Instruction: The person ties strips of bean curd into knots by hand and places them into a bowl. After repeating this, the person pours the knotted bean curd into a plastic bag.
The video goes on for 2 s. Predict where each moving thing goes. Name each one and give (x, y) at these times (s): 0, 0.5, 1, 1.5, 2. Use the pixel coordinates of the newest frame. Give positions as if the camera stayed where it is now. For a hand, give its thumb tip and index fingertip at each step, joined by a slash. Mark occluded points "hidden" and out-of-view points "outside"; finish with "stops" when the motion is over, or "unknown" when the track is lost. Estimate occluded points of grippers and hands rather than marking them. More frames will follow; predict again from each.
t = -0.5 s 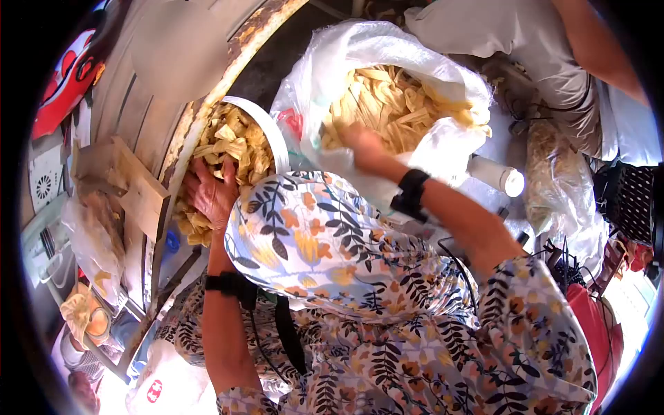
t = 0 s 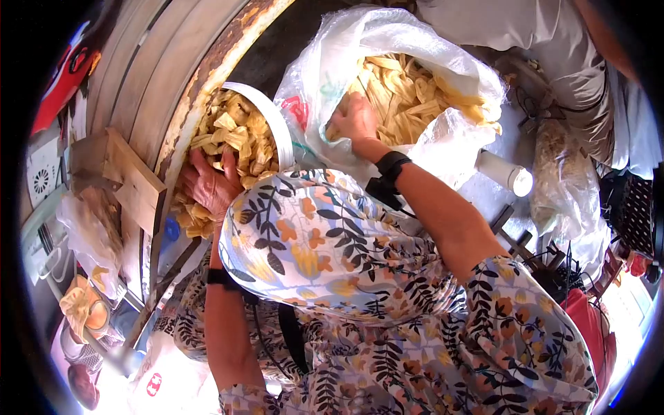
white bowl of bean curd knots: (234, 151) (234, 151) (234, 151) (242, 155) (250, 191)
large white plastic bag of bean curd strips: (396, 95) (386, 97) (297, 102) (250, 145) (250, 145)
left hand: (228, 150)/(192, 143) (230, 155)/(201, 150) (186, 219)/(176, 223) (190, 206)/(204, 198) (196, 234)/(207, 228)
right hand: (335, 112)/(346, 105) (354, 118)/(363, 114) (281, 58)/(279, 55) (248, 88)/(254, 87) (282, 137)/(288, 143)

